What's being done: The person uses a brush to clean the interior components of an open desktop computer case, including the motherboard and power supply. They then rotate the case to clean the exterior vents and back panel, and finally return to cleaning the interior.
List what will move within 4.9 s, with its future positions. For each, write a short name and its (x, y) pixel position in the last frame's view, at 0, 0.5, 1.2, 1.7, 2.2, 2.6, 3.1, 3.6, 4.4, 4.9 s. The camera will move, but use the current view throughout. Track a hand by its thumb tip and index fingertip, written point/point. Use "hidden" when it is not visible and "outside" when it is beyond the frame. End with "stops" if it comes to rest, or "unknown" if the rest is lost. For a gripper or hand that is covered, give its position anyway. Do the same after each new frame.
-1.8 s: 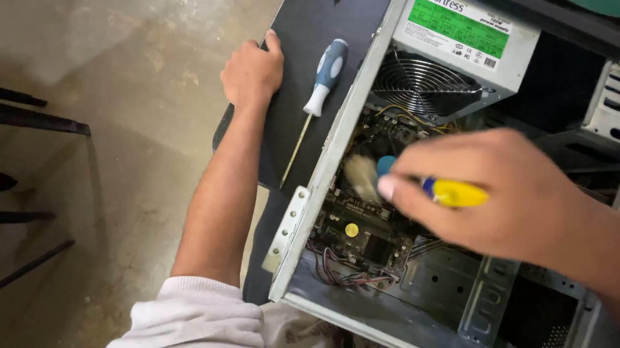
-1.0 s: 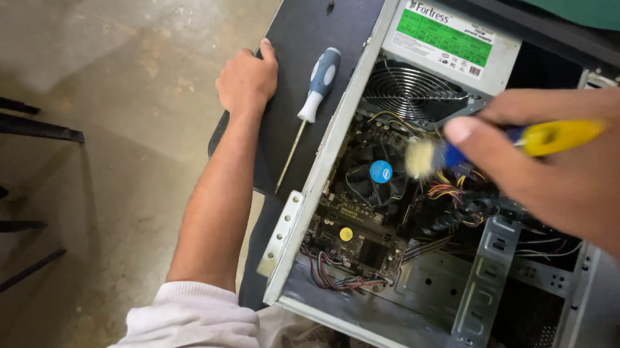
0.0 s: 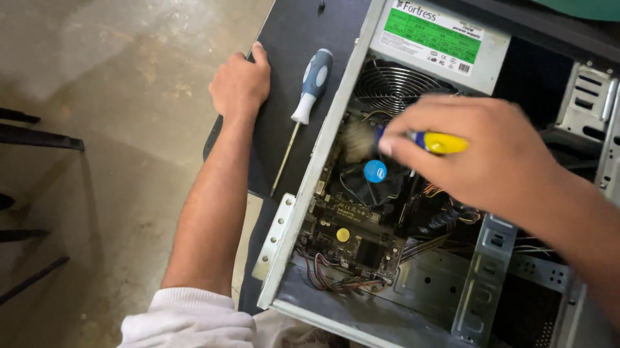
blue and yellow paintbrush: (407, 139) (404, 145) (417, 122) (441, 143) (433, 132) (442, 135) (458, 139) (410, 129) (443, 127) (445, 133)
right hand: (389, 145)/(382, 144) (382, 144)/(385, 145) (399, 125)/(406, 120) (418, 158)/(409, 150) (412, 139)/(414, 140) (417, 144)/(410, 147) (435, 158)/(423, 141) (394, 142)/(399, 147) (422, 137)/(426, 130) (427, 145)/(442, 153)

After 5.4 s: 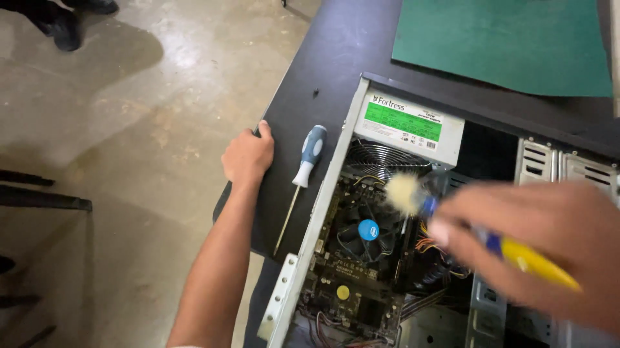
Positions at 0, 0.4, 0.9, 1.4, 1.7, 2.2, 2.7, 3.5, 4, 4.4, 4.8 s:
blue and yellow paintbrush: (470, 227) (391, 219) (521, 142) (541, 112) (598, 133) outside outside outside outside outside outside
left hand: (261, 122)/(258, 145) (262, 122)/(259, 145) (263, 123)/(261, 146) (264, 122)/(257, 141) (265, 122)/(257, 142) (265, 122)/(254, 139) (264, 121)/(248, 136) (258, 118)/(243, 135) (260, 120)/(246, 137) stops
right hand: (443, 242)/(435, 241) (376, 243)/(374, 222) (512, 100)/(496, 124) (529, 71)/(517, 115) (578, 82)/outside outside outside outside outside outside outside

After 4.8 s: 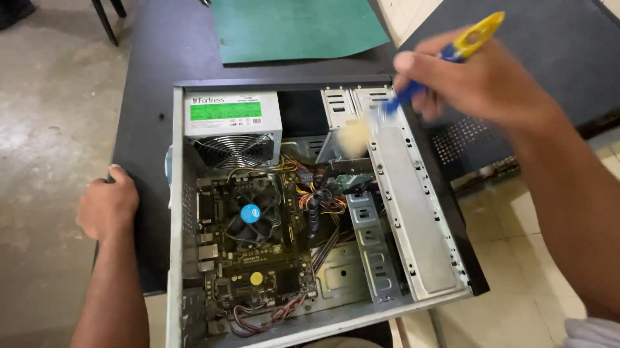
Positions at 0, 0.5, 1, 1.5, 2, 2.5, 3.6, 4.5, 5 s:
blue and yellow paintbrush: (418, 83) (404, 51) (361, 60) (240, 53) (186, 49) (199, 58) (374, 83) (392, 57) (415, 83)
right hand: (403, 65)/(402, 87) (387, 28)/(403, 43) (346, 37)/(352, 59) (216, 33)/(244, 61) (147, 29)/(185, 58) (164, 41)/(190, 66) (339, 67)/(366, 95) (371, 41)/(399, 65) (388, 61)/(422, 97)

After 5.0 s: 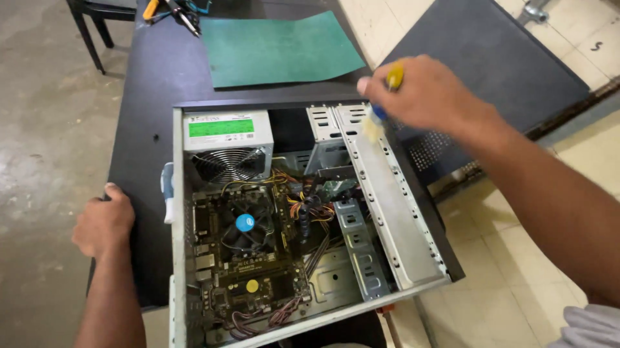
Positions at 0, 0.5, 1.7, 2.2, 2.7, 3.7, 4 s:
blue and yellow paintbrush: (384, 101) (417, 181) (446, 184) (354, 258) (335, 256) (353, 270) (307, 280)
right hand: (360, 82)/(390, 112) (405, 188)/(415, 206) (430, 201)/(420, 196) (348, 276)/(346, 276) (327, 267)/(334, 271) (343, 281)/(348, 281) (294, 294)/(304, 295)

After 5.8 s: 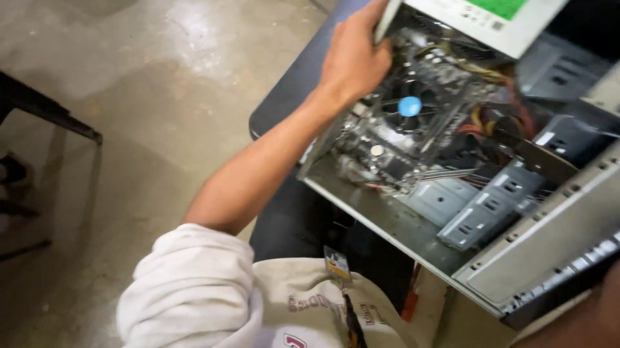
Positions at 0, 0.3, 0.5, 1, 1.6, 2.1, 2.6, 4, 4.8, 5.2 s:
blue and yellow paintbrush: hidden hidden (613, 295) (525, 265) outside (585, 337) outside (476, 297) (461, 271) (489, 311)
open desktop computer case: (480, 140) (499, 127) (516, 113) (422, 104) (507, 157) (550, 147) (500, 157) (482, 175) (485, 153) (490, 135)
left hand: (377, 46)/(400, 6) (416, 35)/(426, 23) (410, 44)/outside (280, 46)/(261, 22) (537, 186)/(557, 104) (610, 244)/(619, 180) (592, 232)/(613, 185) (576, 227)/(594, 179) (584, 236)/(605, 180) (578, 231)/(599, 181)

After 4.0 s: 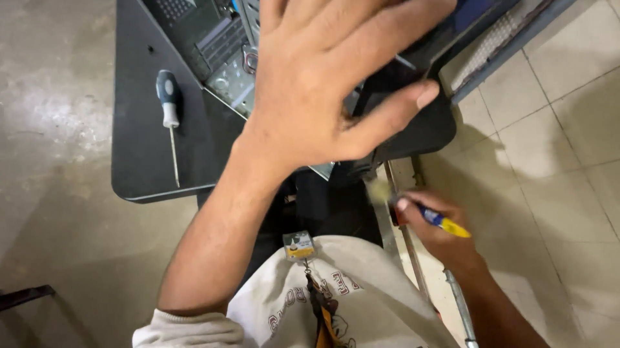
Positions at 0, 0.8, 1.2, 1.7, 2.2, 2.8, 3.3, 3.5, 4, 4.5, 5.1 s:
blue and yellow paintbrush: (419, 209) (405, 189) (412, 215) (538, 132) (522, 127) (531, 110) (526, 132) (527, 114) (469, 180) (470, 166) (486, 182)
open desktop computer case: (310, 43) (294, 7) outside outside outside outside outside outside outside outside outside
left hand: (426, 77)/(436, 11) (429, 83)/(443, 5) (427, 81)/(439, 10) (428, 81)/(436, 18) (422, 84)/(429, 21) (422, 86)/(430, 19) (422, 87)/(431, 20) (421, 85)/(431, 20) (423, 86)/(432, 19) (427, 86)/(425, 21) (426, 89)/(430, 23)
right hand: (402, 209)/(396, 201) (385, 191)/(381, 184) (395, 220)/(384, 205) (497, 134)/(496, 118) (511, 119)/(488, 117) (518, 122)/(503, 130) (514, 137)/(494, 116) (512, 106)/(503, 86) (460, 176)/(438, 168) (454, 165)/(445, 162) (475, 176)/(468, 175)

